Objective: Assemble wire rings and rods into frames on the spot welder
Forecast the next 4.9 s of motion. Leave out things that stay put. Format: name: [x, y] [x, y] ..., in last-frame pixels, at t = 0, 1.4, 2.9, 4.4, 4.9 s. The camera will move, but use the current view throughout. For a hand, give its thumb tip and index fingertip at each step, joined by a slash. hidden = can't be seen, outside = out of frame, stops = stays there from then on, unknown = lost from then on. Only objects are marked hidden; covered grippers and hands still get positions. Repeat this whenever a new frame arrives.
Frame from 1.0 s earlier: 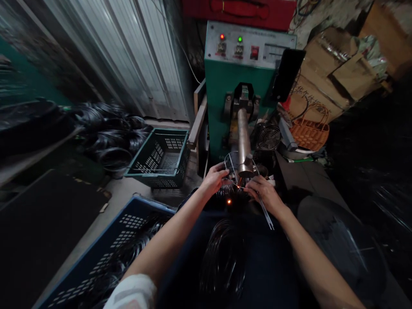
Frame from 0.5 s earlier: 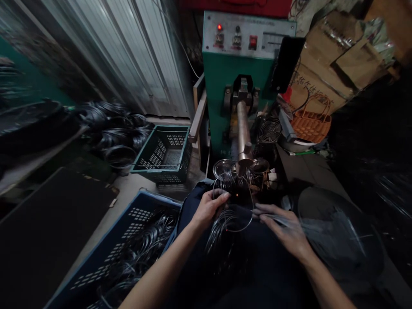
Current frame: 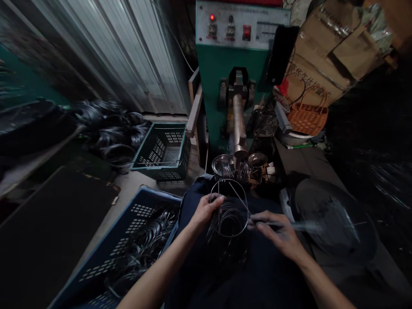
wire ring with cross rods: [229, 208] [229, 200] [224, 158] hidden hidden
bunch of straight metal rods: [283, 225] [272, 244] [262, 144] [268, 190] [276, 207]
left hand: [224, 196]/[224, 201] [224, 187]/[226, 190] [221, 151]/[220, 155] [228, 228]/[228, 231] [226, 238]/[227, 220]
right hand: [258, 224]/[253, 220] [246, 223]/[239, 212] [239, 156]/[243, 160] [263, 205]/[262, 204] [265, 216]/[267, 217]

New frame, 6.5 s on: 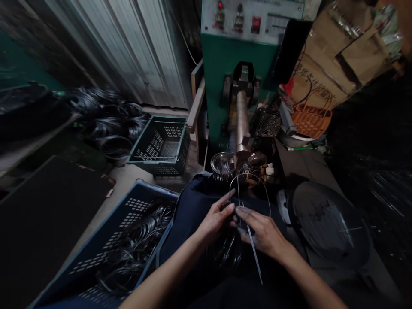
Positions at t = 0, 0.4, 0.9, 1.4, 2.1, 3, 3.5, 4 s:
wire ring with cross rods: [250, 200] [251, 195] [250, 192] [239, 160] [239, 155] [225, 207] [226, 205] [227, 199]
bunch of straight metal rods: [255, 253] [258, 250] [260, 243] [261, 203] [264, 198] [265, 258] [263, 254] [265, 246]
left hand: [236, 205]/[235, 191] [237, 202]/[235, 186] [237, 199]/[235, 184] [231, 166]/[230, 156] [232, 157]/[230, 151] [222, 198]/[218, 203] [222, 195]/[219, 200] [223, 190]/[220, 195]
right hand: [244, 230]/[235, 210] [246, 227]/[236, 207] [246, 223]/[235, 204] [244, 183]/[243, 181] [243, 176]/[241, 177] [246, 237]/[240, 222] [243, 228]/[233, 217] [245, 224]/[235, 212]

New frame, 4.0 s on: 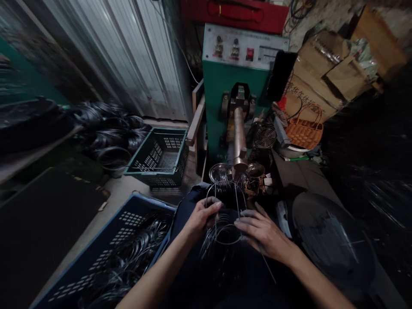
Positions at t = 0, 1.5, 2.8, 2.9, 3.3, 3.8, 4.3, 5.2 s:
wire ring with cross rods: [226, 212] [222, 168] hidden hidden hidden hidden hidden hidden
wire ring with cross rods: hidden hidden hidden hidden [223, 240] [242, 226] [247, 217] [250, 206]
bunch of straight metal rods: [265, 262] hidden [265, 199] [266, 205] [237, 228] hidden hidden hidden
left hand: [221, 203]/[218, 207] [219, 163]/[216, 167] [225, 247]/[231, 237] [223, 267]/[229, 240] [221, 247]/[220, 231] [229, 225]/[227, 206] [233, 218]/[231, 198] [234, 210]/[233, 190]
right hand: [244, 238]/[234, 225] [236, 168]/[240, 172] [265, 208]/[268, 200] [265, 211]/[268, 206] [244, 268]/[238, 240] [237, 260]/[227, 237] [243, 249]/[231, 228] [247, 239]/[235, 220]

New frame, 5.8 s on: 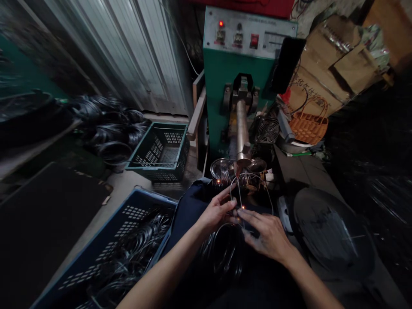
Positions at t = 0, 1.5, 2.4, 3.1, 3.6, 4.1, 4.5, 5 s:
wire ring with cross rods: [251, 200] hidden hidden hidden [243, 223] [225, 224] [225, 217] [227, 210]
bunch of straight metal rods: hidden hidden hidden [324, 236] [319, 248] [262, 275] [263, 266] [267, 257]
right hand: [247, 231]/[236, 212] [254, 227]/[256, 211] [315, 239]/[317, 236] [317, 231]/[317, 232] [288, 241]/[279, 228] [240, 257]/[231, 235] [240, 249]/[232, 228] [242, 238]/[236, 221]

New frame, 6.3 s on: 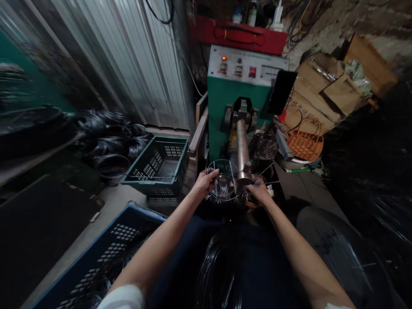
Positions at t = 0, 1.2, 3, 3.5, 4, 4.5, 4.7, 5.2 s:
wire ring with cross rods: [223, 180] [259, 196] hidden hidden hidden hidden hidden hidden
wire ring with cross rod: hidden hidden hidden hidden [231, 261] [243, 247] [245, 243] [250, 235]
bunch of straight metal rods: [269, 184] [276, 194] hidden hidden outside outside [247, 299] [253, 286]
left hand: [221, 169]/[215, 175] [235, 250]/[234, 238] [210, 305]/outside unknown
right hand: [242, 180]/[244, 185] [270, 195]/[272, 197] unknown

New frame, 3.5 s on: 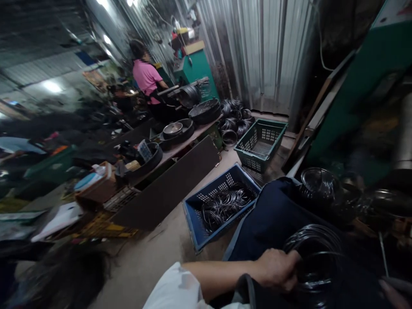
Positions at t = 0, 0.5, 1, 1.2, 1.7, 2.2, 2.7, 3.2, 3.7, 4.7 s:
wire ring with cross rod: hidden [325, 248] [348, 247] [354, 246] [367, 244] [377, 237] [381, 232] [370, 181] [372, 172] [339, 216]
bunch of straight metal rods: hidden outside [337, 296] [341, 291] [354, 289] [366, 284] [374, 279] [387, 242] [388, 231] outside

